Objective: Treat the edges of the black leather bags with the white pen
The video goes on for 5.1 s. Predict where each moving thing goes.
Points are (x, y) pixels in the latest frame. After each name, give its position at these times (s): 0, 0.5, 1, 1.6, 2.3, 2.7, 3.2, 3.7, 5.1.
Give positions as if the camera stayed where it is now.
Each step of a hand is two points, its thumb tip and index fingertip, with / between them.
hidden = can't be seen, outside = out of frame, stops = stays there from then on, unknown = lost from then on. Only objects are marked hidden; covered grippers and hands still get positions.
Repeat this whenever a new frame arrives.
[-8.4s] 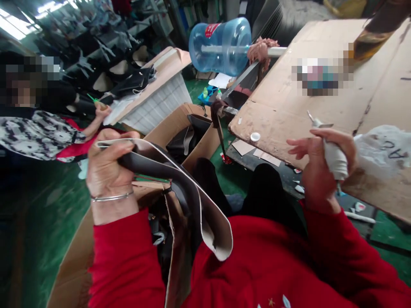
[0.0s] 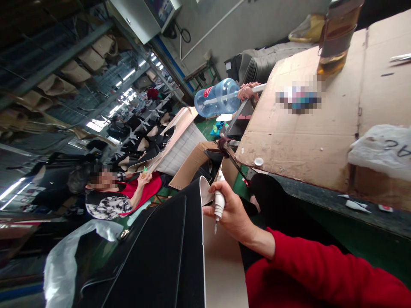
white edge pen: (219, 200) (234, 215) (226, 236) (257, 204) (258, 187) (264, 184) (318, 158) (296, 154) (280, 159)
black leather bag with beige lining: (177, 252) (217, 255) (215, 284) (240, 237) (244, 222) (251, 218) (245, 216) (262, 211) (251, 203)
right hand: (199, 210)/(212, 196) (220, 213)/(217, 207) (221, 232)/(211, 233) (249, 202)/(247, 199) (244, 189)/(250, 188) (249, 182)/(254, 185) (296, 152)/(289, 145) (273, 154)/(276, 154) (263, 159)/(267, 162)

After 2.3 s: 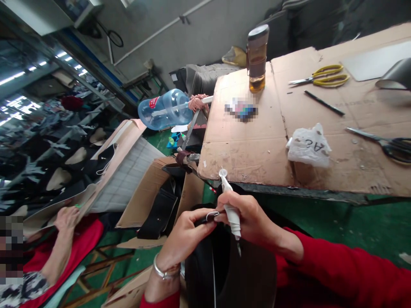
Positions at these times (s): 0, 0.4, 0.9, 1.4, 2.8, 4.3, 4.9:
white edge pen: (231, 210) (236, 205) (277, 167) (256, 163) (243, 169) (244, 164) (242, 167)
black leather bag with beige lining: (226, 265) (233, 256) (226, 254) (241, 234) (227, 229) (228, 234) (225, 234)
left hand: (218, 224)/(224, 218) (226, 213)/(224, 221) (198, 204)/(196, 207) (232, 193)/(231, 197) (225, 184)/(225, 186) (230, 194)/(230, 195) (220, 191)/(219, 194)
right hand: (218, 217)/(223, 214) (222, 208)/(227, 208) (259, 165)/(250, 158) (237, 167)/(239, 165) (229, 173)/(232, 174) (232, 171)/(236, 178) (228, 171)/(232, 172)

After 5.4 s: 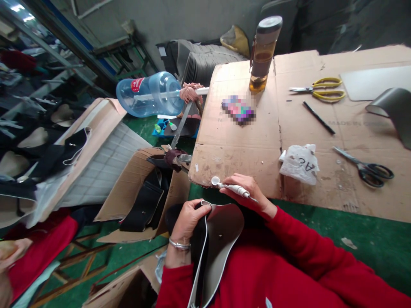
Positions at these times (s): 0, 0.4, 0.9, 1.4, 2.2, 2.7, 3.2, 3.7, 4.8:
white edge pen: (237, 190) (244, 178) (244, 179) (243, 178) (255, 169) (257, 184) (194, 224) (177, 231) (187, 219)
black leather bag with beige lining: (214, 250) (216, 248) (219, 245) (222, 244) (218, 252) (137, 300) (127, 270) (128, 290) (133, 295)
left hand: (213, 207)/(210, 211) (211, 205)/(208, 207) (214, 201)/(211, 202) (217, 200)/(213, 202) (210, 206)/(206, 207) (58, 291)/(78, 285) outside outside outside
right hand: (222, 191)/(223, 188) (228, 186)/(229, 185) (231, 192)/(230, 189) (230, 191)/(230, 189) (240, 174)/(239, 175) (242, 181)/(237, 170) (183, 236)/(175, 225) (173, 238)/(167, 234) (181, 229)/(175, 223)

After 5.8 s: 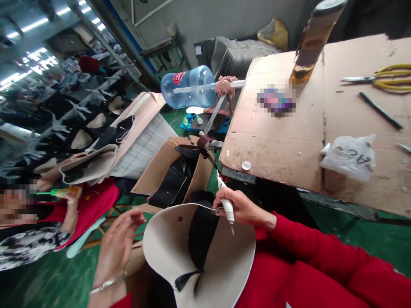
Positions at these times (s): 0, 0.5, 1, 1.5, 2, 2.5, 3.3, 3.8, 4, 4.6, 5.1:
white edge pen: (226, 204) (232, 196) (229, 191) (228, 187) (230, 191) (285, 168) (271, 170) (279, 163) (284, 162) (280, 163) (284, 160)
black leather bag with beige lining: (199, 254) (205, 246) (213, 245) (222, 247) (225, 246) (236, 228) (248, 221) (248, 222) (249, 223) (251, 224) (253, 227)
left hand: (135, 219)/(139, 215) (204, 199)/(214, 190) unknown
right hand: (216, 214)/(219, 206) (221, 206)/(224, 199) (219, 199)/(220, 195) (219, 194)/(221, 189) (221, 196)/(220, 193) (266, 166)/(260, 158) (256, 169)/(256, 167) (262, 163)/(262, 165) (267, 164)/(265, 167) (264, 168)/(263, 172) (267, 163)/(266, 170)

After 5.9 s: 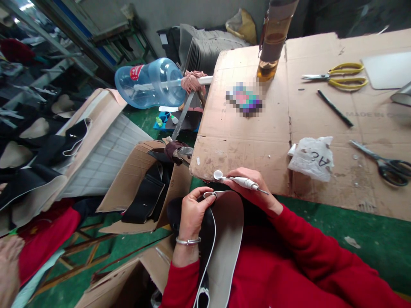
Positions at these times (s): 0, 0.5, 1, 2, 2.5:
white edge pen: (245, 183) (252, 173) (249, 174) (251, 172) (264, 168)
black leather bag with beige lining: (218, 246) (219, 246) (221, 246) (227, 256) (214, 255)
left hand: (217, 196)/(213, 190) (216, 196)/(212, 189) (218, 197)/(215, 188) (226, 203)/(216, 199) (206, 203)/(196, 203)
right hand: (226, 183)/(227, 182) (233, 178)/(233, 178) (234, 183)/(233, 184) (238, 177)/(239, 182) (248, 167)/(243, 169)

